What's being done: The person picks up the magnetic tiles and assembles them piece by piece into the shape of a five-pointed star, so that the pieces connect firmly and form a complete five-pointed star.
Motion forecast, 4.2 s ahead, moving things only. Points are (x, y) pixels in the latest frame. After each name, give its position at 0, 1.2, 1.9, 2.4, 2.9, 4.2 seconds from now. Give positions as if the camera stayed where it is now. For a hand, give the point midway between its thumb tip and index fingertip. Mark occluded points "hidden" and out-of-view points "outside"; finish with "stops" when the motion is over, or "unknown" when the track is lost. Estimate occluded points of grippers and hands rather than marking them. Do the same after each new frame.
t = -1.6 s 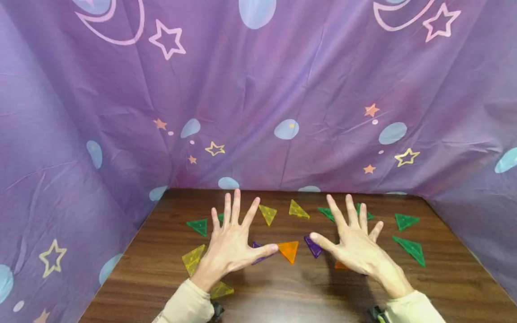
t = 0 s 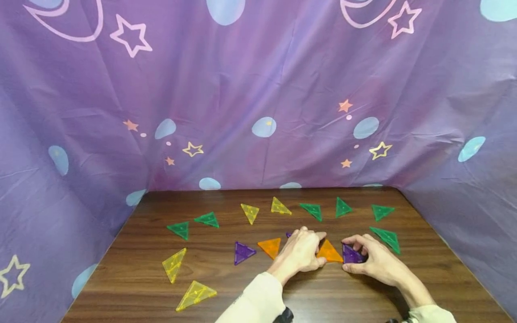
purple triangular magnetic tile: (351, 255) (345, 258) (341, 256) (336, 250) stops
orange triangular magnetic tile: (329, 252) (330, 253) (327, 251) (323, 244) stops
purple triangular magnetic tile: (289, 235) (289, 235) (295, 241) (296, 240) (301, 245) (307, 248)
left hand: (331, 246) (332, 254) (299, 236) (300, 239) (305, 243) (291, 236)
right hand: (346, 253) (342, 255) (337, 252) (334, 246) stops

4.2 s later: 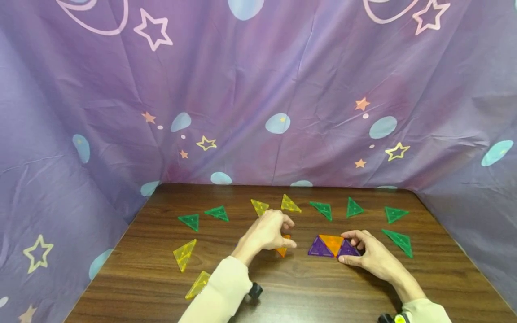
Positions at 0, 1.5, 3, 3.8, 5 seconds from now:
orange triangular magnetic tile: (283, 246) (302, 273) (348, 267) stops
purple triangular magnetic tile: (250, 246) (250, 246) (250, 246) (253, 245) (265, 266)
left hand: (301, 235) (299, 271) (350, 270) (260, 238) (266, 264)
right hand: (344, 245) (359, 242) stops

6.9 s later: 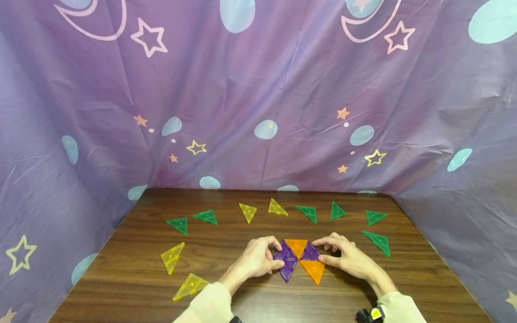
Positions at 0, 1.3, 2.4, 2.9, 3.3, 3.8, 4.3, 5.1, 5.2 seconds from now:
green triangular magnetic tile: (379, 242) (378, 243) (378, 252) (377, 250) (376, 249) (373, 245) (369, 245) (365, 246) (364, 247)
green triangular magnetic tile: (374, 217) (374, 217) (366, 222) (349, 231) (349, 233) (345, 235) (348, 238) (351, 243) (350, 243)
left hand: (289, 255) (292, 249) (301, 234) (341, 227) (350, 234) (350, 236) (351, 238) (340, 233) (327, 227)
right hand: (322, 247) (379, 236) (369, 228) (360, 237) (373, 238) (370, 238) (366, 240) (362, 243) (363, 244)

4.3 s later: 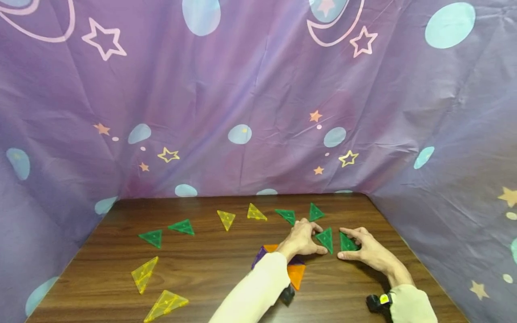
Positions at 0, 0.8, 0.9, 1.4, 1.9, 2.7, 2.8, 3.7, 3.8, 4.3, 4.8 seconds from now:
green triangular magnetic tile: (315, 213) (315, 213) (315, 213) (315, 213) (314, 213) (314, 217) (313, 216) (313, 219) (313, 221) (308, 223) (306, 223)
left hand: (330, 238) (318, 234) (305, 229) (282, 230) (284, 231) (295, 219) (293, 219) (290, 221) (289, 219) (294, 223) (295, 223)
right hand: (344, 239) (340, 243) (340, 244) (341, 236) (324, 209) (320, 219) (319, 220) (316, 219) (315, 220) (309, 222) (307, 222)

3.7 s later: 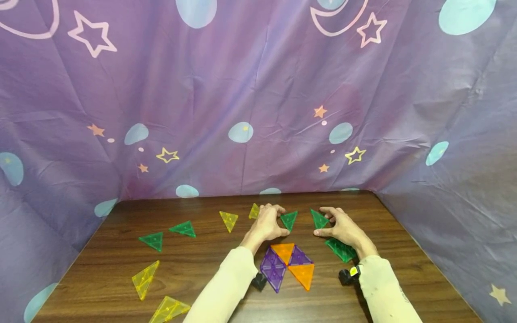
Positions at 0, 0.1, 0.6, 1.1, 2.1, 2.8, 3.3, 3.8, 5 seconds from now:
green triangular magnetic tile: (319, 220) (319, 221) (314, 224) stops
green triangular magnetic tile: (288, 219) (289, 219) (294, 223) (298, 223) stops
yellow triangular magnetic tile: (254, 212) (254, 212) (254, 212) (254, 212) (254, 212) (254, 212) (254, 212) (259, 217) (265, 220)
left hand: (294, 221) (294, 220) (298, 223) (299, 223) (243, 217) (231, 225) (235, 221) (235, 223) (235, 225)
right hand: (321, 219) (320, 220) (314, 223) (312, 223) (311, 223) (311, 214) (273, 206) (271, 218) (275, 218)

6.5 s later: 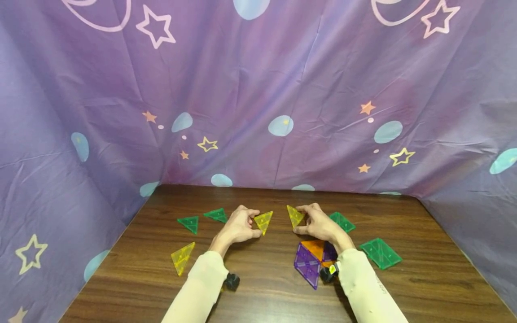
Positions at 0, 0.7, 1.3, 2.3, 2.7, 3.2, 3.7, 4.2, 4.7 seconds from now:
yellow triangular magnetic tile: (263, 221) (270, 221) stops
yellow triangular magnetic tile: (295, 216) (289, 221) (286, 222) stops
left hand: (268, 222) (276, 222) (278, 224) (242, 211) (203, 222) (200, 222) (201, 229) stops
right hand: (301, 217) (293, 223) (291, 223) (292, 224) (293, 215) (251, 204) (235, 219) (241, 222) (239, 223)

